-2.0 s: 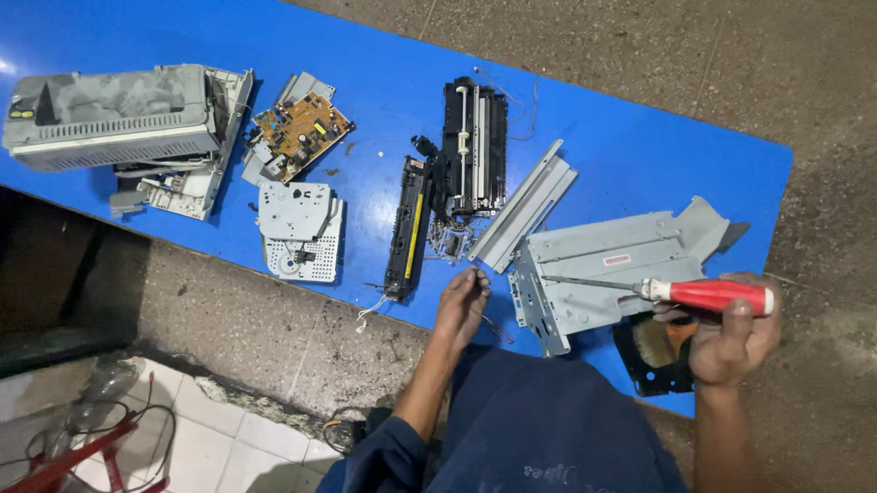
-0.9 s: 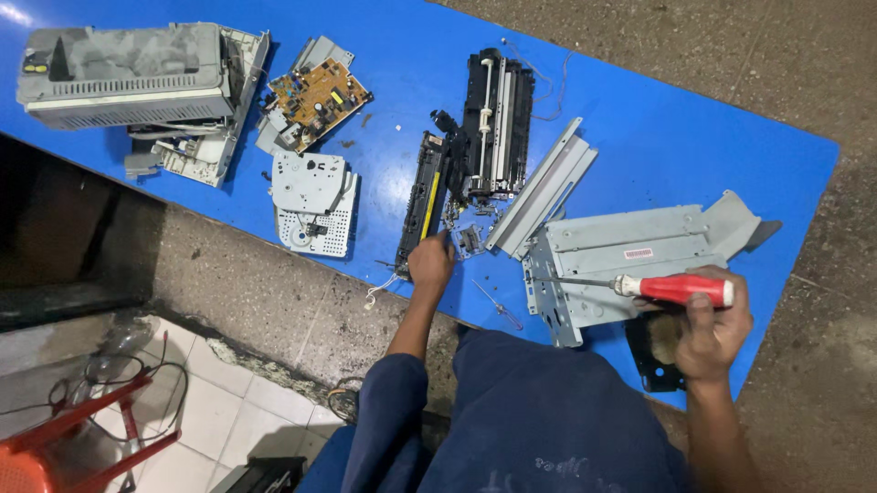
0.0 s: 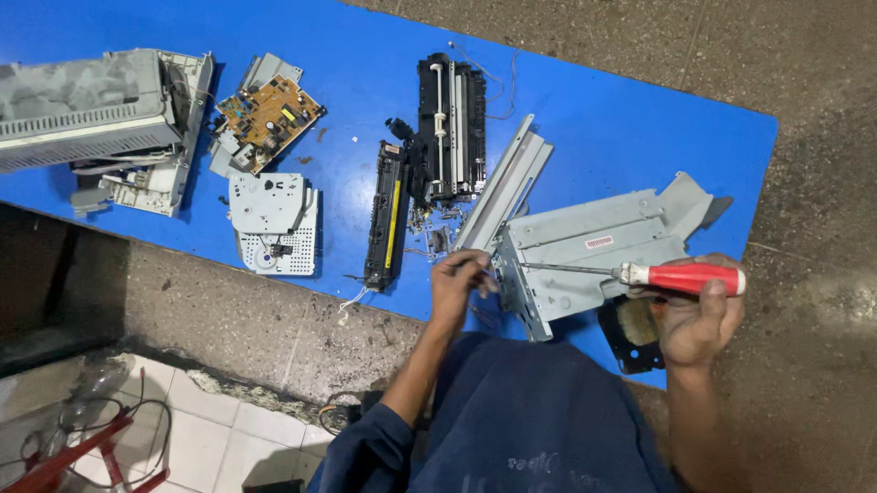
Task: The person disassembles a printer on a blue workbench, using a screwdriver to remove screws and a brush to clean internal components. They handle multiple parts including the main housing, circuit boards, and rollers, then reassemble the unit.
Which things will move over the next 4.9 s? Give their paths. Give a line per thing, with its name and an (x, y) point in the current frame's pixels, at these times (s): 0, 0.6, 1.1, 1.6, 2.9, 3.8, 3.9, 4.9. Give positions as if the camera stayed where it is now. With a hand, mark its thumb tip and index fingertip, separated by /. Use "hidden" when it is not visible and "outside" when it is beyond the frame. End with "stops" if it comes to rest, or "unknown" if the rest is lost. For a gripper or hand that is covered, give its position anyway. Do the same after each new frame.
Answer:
red-handled screwdriver: (641, 275) (668, 300) (675, 309) (624, 299) (595, 301) (603, 295) (602, 295) (595, 305)
gray metal printer chassis: (586, 260) (605, 272) (605, 272) (599, 269) (588, 263) stops
left hand: (481, 263)/(486, 258) (528, 282)/(538, 281) (534, 288)/(545, 289) (521, 306)/(546, 289) (574, 320)/(569, 301) (567, 319)/(575, 301) (563, 321)/(578, 297) (448, 267)/(459, 242)
right hand: (721, 288)/(705, 268) (749, 319)/(729, 293) (705, 310)/(746, 287) (626, 301)/(681, 272) (594, 294)/(618, 273) (623, 319)/(616, 280) (637, 308)/(614, 282) (604, 304)/(616, 281)

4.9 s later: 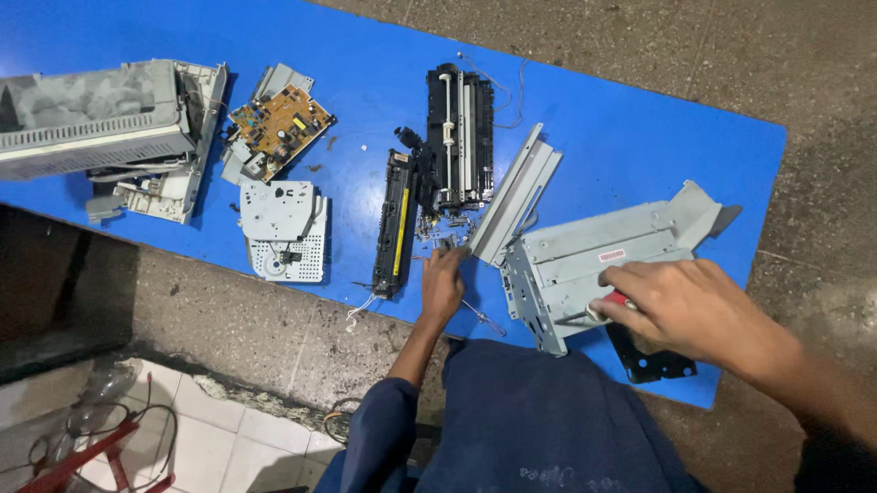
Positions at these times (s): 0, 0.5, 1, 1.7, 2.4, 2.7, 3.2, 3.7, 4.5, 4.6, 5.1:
red-handled screwdriver: (600, 310) (597, 304) (597, 298) (604, 306) (612, 314) (607, 310) (612, 315) (664, 306) (654, 292) (663, 278) (605, 231)
gray metal printer chassis: (595, 271) (595, 271) (595, 271) (597, 259) (613, 266) (614, 264) (621, 269) (628, 278) (628, 278) (628, 278) (605, 278)
left hand: (453, 271)/(464, 246) (460, 242)/(456, 236) (459, 233)/(455, 233) (566, 284)/(567, 266) (565, 286)/(562, 274) (565, 287)/(562, 275) (565, 287)/(565, 273) (534, 270)/(543, 270) (521, 258)/(531, 251) (509, 250)/(516, 239) (542, 259)/(520, 239)
right hand: (609, 309)/(621, 286) (608, 301)/(622, 272) (612, 315)/(609, 280) (623, 314)/(634, 297) (630, 336)/(613, 315) (614, 318)/(614, 292) (632, 330)/(615, 293) (698, 320)/(714, 307) (684, 299)/(761, 290) (700, 285)/(784, 273) (618, 227)/(655, 191)

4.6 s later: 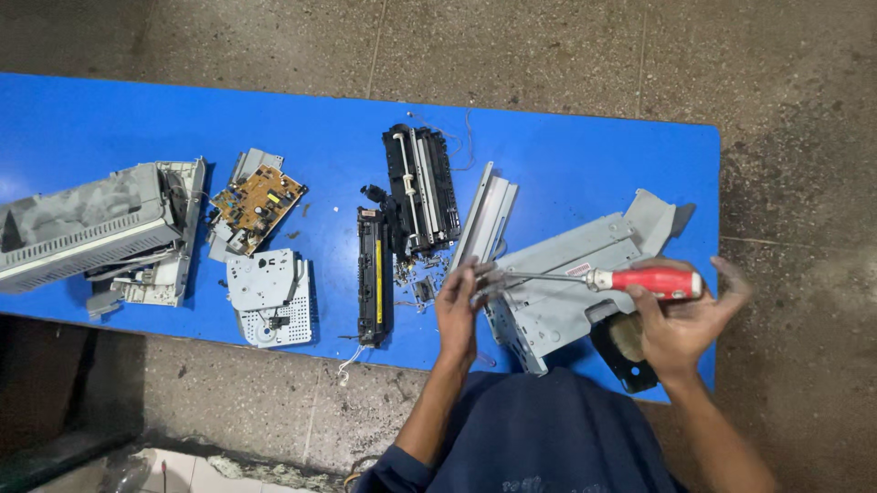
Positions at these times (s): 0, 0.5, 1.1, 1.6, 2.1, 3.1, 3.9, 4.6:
red-handled screwdriver: (603, 279) (544, 244) (527, 238) (528, 240) (514, 231) (497, 239) (494, 235) (504, 244)
left hand: (472, 274)/(478, 264) (509, 279)/(487, 263) stops
right hand: (636, 280)/(704, 257) (556, 238)/(577, 201) (532, 233)/(546, 195) (535, 222)/(548, 216) (510, 225)/(508, 196) (513, 237)/(493, 223) (492, 244)/(485, 225) (508, 214)/(519, 202)

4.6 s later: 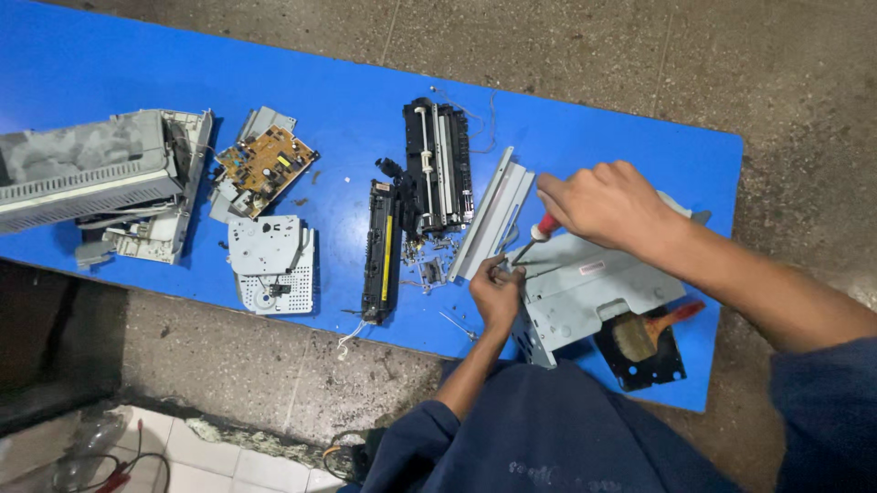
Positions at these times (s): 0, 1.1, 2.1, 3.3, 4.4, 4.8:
red-handled screwdriver: (540, 233) (545, 223) (545, 219) (560, 234) (722, 264) (673, 360)
gray metal printer chassis: (586, 285) (586, 283) (587, 282) (589, 289) (590, 287) (553, 284)
left hand: (520, 267)/(504, 255) (519, 265)/(503, 252) (527, 271)/(508, 250) (530, 277)/(511, 259) (540, 271)/(507, 230) (569, 257)/(547, 232)
right hand: (550, 203)/(560, 192) (553, 195)/(565, 199) (550, 229)/(525, 201) (560, 211)/(568, 212) (715, 305)/(730, 271) (653, 360)/(672, 348)

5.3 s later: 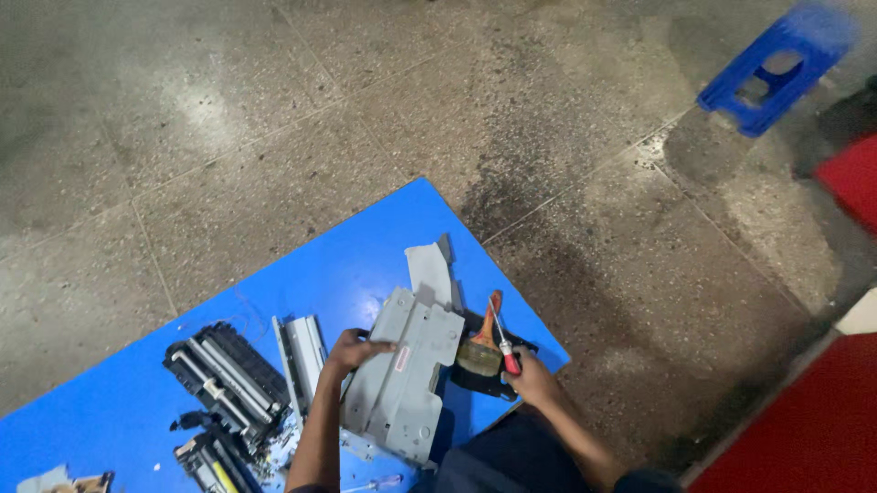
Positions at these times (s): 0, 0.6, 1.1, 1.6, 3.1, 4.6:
red-handled screwdriver: (506, 349) (540, 350) stops
gray metal printer chassis: (403, 373) (442, 364) (449, 382) (439, 384) (390, 412) (418, 427)
left hand: (396, 346)/(374, 338) (436, 402)/(387, 365) (444, 431)/(394, 419) (441, 443)/(379, 404) outside outside
right hand: (496, 371)/(507, 344) (467, 379)/(480, 330) (480, 379)/(468, 360) (477, 383)/(461, 353) (453, 405)/(460, 381) (450, 491)/(431, 422)

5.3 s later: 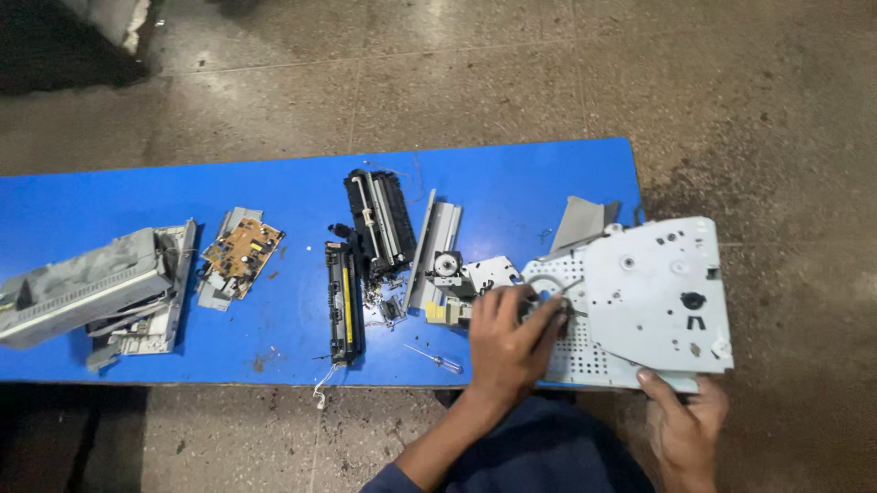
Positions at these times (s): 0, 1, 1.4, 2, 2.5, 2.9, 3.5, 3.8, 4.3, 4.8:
perforated metal gear plate assembly: (630, 304) (668, 301) (626, 312) (482, 313) (477, 303) (470, 299) (477, 307) (490, 306) (497, 305) (531, 306)
orange-handled paintbrush: (606, 279) (606, 279) (606, 279) (606, 279) (601, 269) (642, 250) (605, 318) (597, 356) (589, 386) (615, 381)
left hand: (560, 322)/(555, 295) (598, 298)/(651, 290) (530, 302)/(567, 287) (427, 335)/(460, 301) (431, 327)/(461, 289) (435, 324)/(469, 285) (449, 330)/(482, 287) (460, 325)/(492, 280) (466, 329)/(500, 285) (483, 356)/(522, 316)
right hand: (644, 373)/(656, 358) (628, 383)/(648, 353) (642, 404)/(649, 381) (600, 319)/(614, 297) (578, 293)/(628, 253) (589, 278)/(600, 260) (556, 314)/(571, 298) (553, 343)/(559, 318) (561, 350)/(551, 335) (595, 371)/(581, 352)

